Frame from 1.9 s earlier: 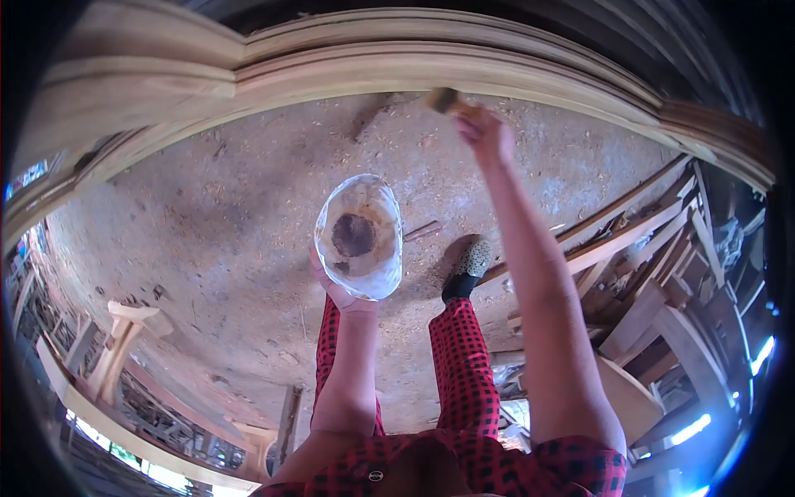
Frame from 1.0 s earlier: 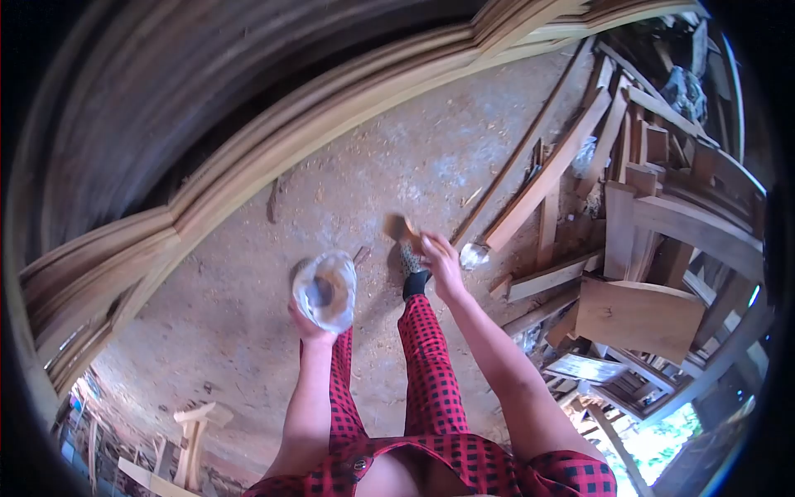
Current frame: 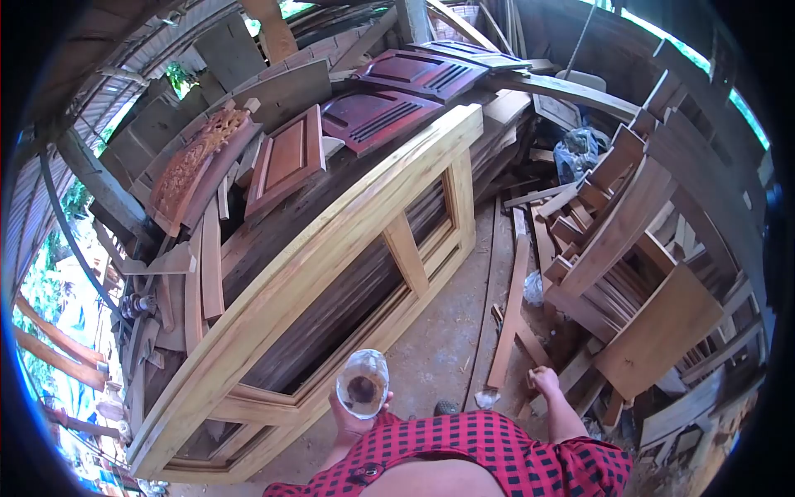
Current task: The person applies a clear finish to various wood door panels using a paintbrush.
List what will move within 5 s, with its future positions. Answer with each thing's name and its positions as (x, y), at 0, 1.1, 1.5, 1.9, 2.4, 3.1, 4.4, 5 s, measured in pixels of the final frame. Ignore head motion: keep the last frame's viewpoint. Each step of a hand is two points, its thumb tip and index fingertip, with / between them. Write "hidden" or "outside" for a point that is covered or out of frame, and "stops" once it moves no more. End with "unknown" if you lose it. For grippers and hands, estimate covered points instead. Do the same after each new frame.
white plastic cup: (363, 384) (290, 230) (300, 194) (305, 190) (303, 194) (306, 191) (330, 168) (329, 167)
wooden-handled paintbrush: (532, 378) (355, 187) (437, 123) (465, 96) (394, 104) (436, 76) (352, 107) (382, 80)
left hand: (335, 382)/(371, 375) (268, 244)/(292, 228) (295, 206)/(300, 196) (304, 198)/(305, 194) (300, 209)/(302, 198) (303, 201)/(302, 197) (327, 177)/(327, 174) (327, 176)/(328, 172)
right hand: (529, 372)/(531, 373) (359, 184)/(359, 189) (451, 109)/(450, 116) (466, 91)/(466, 92) (398, 98)/(397, 100) (434, 72)/(434, 72) (351, 98)/(350, 99) (375, 74)/(375, 74)

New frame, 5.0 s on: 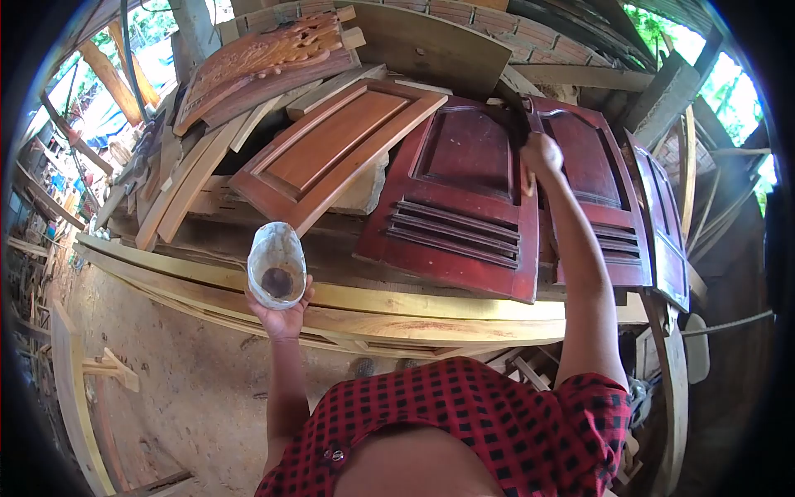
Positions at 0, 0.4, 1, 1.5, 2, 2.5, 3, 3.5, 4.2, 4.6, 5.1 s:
white plastic cup: (277, 265) (276, 266) (277, 265) (277, 264) (279, 264) (280, 262) (277, 264) (274, 265) (273, 267) (266, 269) (258, 266)
wooden-handled paintbrush: (525, 168) (425, 153) (449, 129) (497, 110) (530, 184) (542, 159) (543, 245) (488, 168) (411, 154) (326, 205) (398, 117)
left hand: (246, 291)/(276, 264) (246, 292)/(277, 265) (247, 288)/(275, 260) (248, 283)/(273, 257) (255, 290)/(280, 262) (248, 285)/(282, 260) (248, 288)/(278, 262) (247, 291)/(276, 263) (242, 290)/(271, 263) (239, 293)/(268, 264) (230, 285)/(257, 261)
right hand: (525, 149)/(527, 147) (438, 134)/(439, 132) (458, 130)/(455, 125) (499, 112)/(500, 114) (540, 190)/(531, 184) (555, 161)/(552, 158) (549, 209)/(546, 212) (485, 164)/(487, 165) (410, 154)/(409, 148) (340, 188)/(339, 191) (398, 116)/(399, 113)

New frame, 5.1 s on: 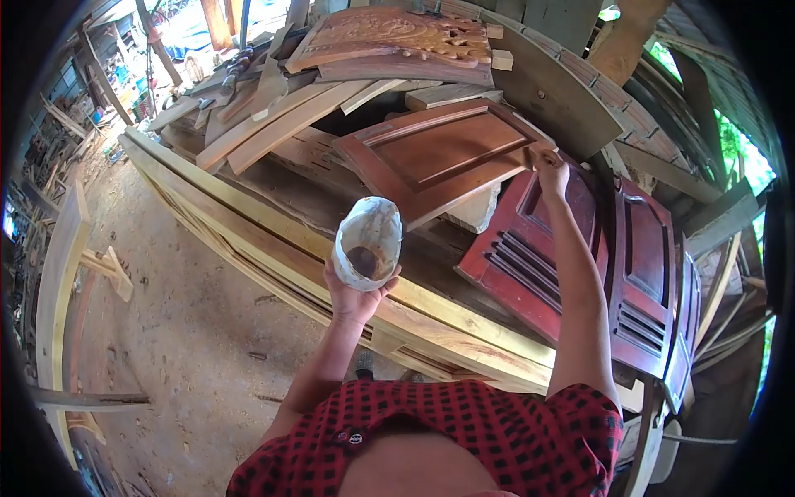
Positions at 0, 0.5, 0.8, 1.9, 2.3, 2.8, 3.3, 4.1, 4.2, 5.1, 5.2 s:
white plastic cup: (368, 244) (320, 206) (323, 203) (327, 208) (327, 209) (326, 205) stops
wooden-handled paintbrush: (533, 157) (414, 170) (515, 138) (468, 105) (349, 130) (388, 153) (398, 161) (421, 127) (462, 123) (497, 135) (524, 129)
left hand: (329, 251)/(366, 237) (284, 223)/(318, 203) (286, 218)/(319, 200) (287, 222)/(317, 208) (289, 220)/(319, 206) (290, 217)/(322, 206) (289, 221)/(322, 204) (294, 218)/(323, 207) (294, 215)/(324, 206) stops
right hand: (534, 155)/(534, 153) (440, 156)/(437, 155) (515, 130)/(516, 131) (472, 100)/(473, 99) (368, 123)/(365, 124) (399, 162)/(393, 155) (409, 134)/(406, 137) (440, 116)/(439, 118) (479, 117)/(477, 119) (513, 139)/(512, 135) (530, 129)/(529, 127)

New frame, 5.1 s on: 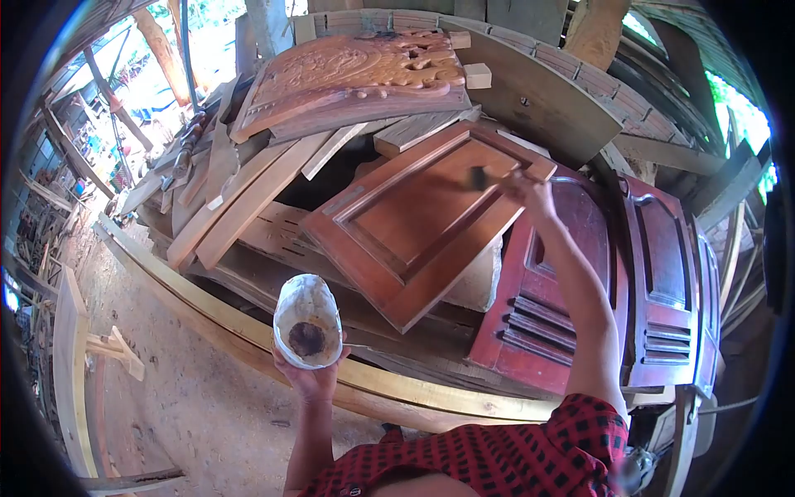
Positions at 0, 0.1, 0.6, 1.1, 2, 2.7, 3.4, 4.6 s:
white plastic cup: (307, 322) (307, 322) (308, 324) (308, 326) (315, 330) (323, 342) (317, 335) (662, 372)
wooden-handled paintbrush: (489, 179) (518, 160) (440, 131) (551, 157) (593, 309) (623, 450) (614, 448) (726, 375)
left hand: (272, 347)/(302, 317) (271, 344)/(303, 318) (271, 346)/(306, 316) (272, 341)/(306, 319) (292, 362)/(311, 325) (299, 370)/(322, 331) (291, 365)/(311, 326) (658, 368)/(657, 358)
right hand: (510, 181)/(506, 174) (526, 159)/(524, 156) (442, 131)/(441, 128) (556, 151)/(556, 153) (610, 311)/(599, 304) (636, 481)/(631, 470) (636, 464)/(630, 459) (732, 383)/(731, 378)

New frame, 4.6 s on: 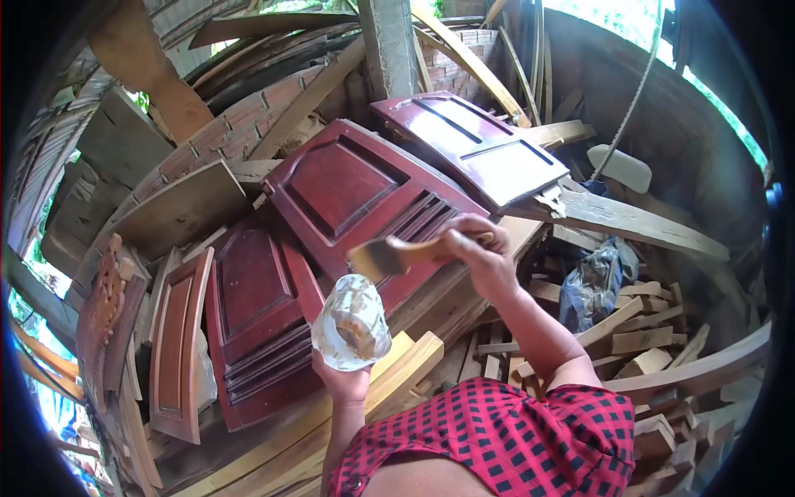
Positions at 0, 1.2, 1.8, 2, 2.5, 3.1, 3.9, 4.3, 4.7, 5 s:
white plastic cup: (350, 324) (290, 344) (285, 345) (284, 346) (281, 347) stops
wooden-handled paintbrush: (410, 252) (408, 264) (493, 204) (440, 269) (471, 173) (371, 236) (340, 277) (359, 170) (327, 198) (339, 253)
left hand: (311, 345)/(331, 319) (277, 383)/(280, 352) (273, 380)/(276, 351) (272, 381)/(276, 352) (268, 382)/(277, 351) (265, 384)/(275, 352) (263, 388)/(272, 356) (261, 388)/(270, 353) (263, 386)/(270, 355) (264, 381)/(273, 353)
right hand: (452, 236)/(444, 231) (407, 287)/(408, 282) (491, 210)/(491, 201) (447, 284)/(446, 278) (463, 175)/(467, 175) (377, 212)/(380, 214) (345, 241)/(347, 246) (363, 147)/(365, 151) (335, 199)/(329, 197) (328, 228)/(330, 236)

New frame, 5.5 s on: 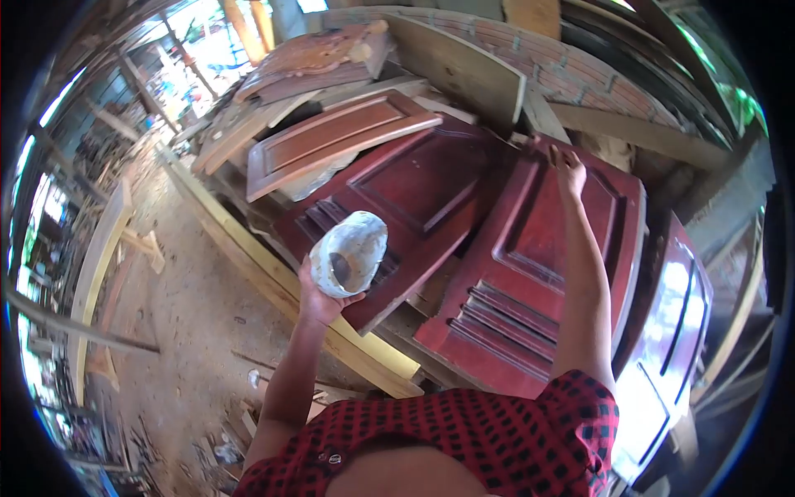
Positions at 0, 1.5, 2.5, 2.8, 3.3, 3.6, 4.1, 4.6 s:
wooden-handled paintbrush: (555, 155) (630, 153) (617, 316) (635, 236) (640, 223) (624, 336) (596, 372) (556, 289)
right hand: (554, 151)/(558, 150) (618, 152)/(618, 150) (636, 326)/(632, 317) (655, 239)/(652, 234) (647, 234)/(643, 227) (630, 355)/(630, 348) (625, 361)/(622, 359) (557, 287)/(563, 283)

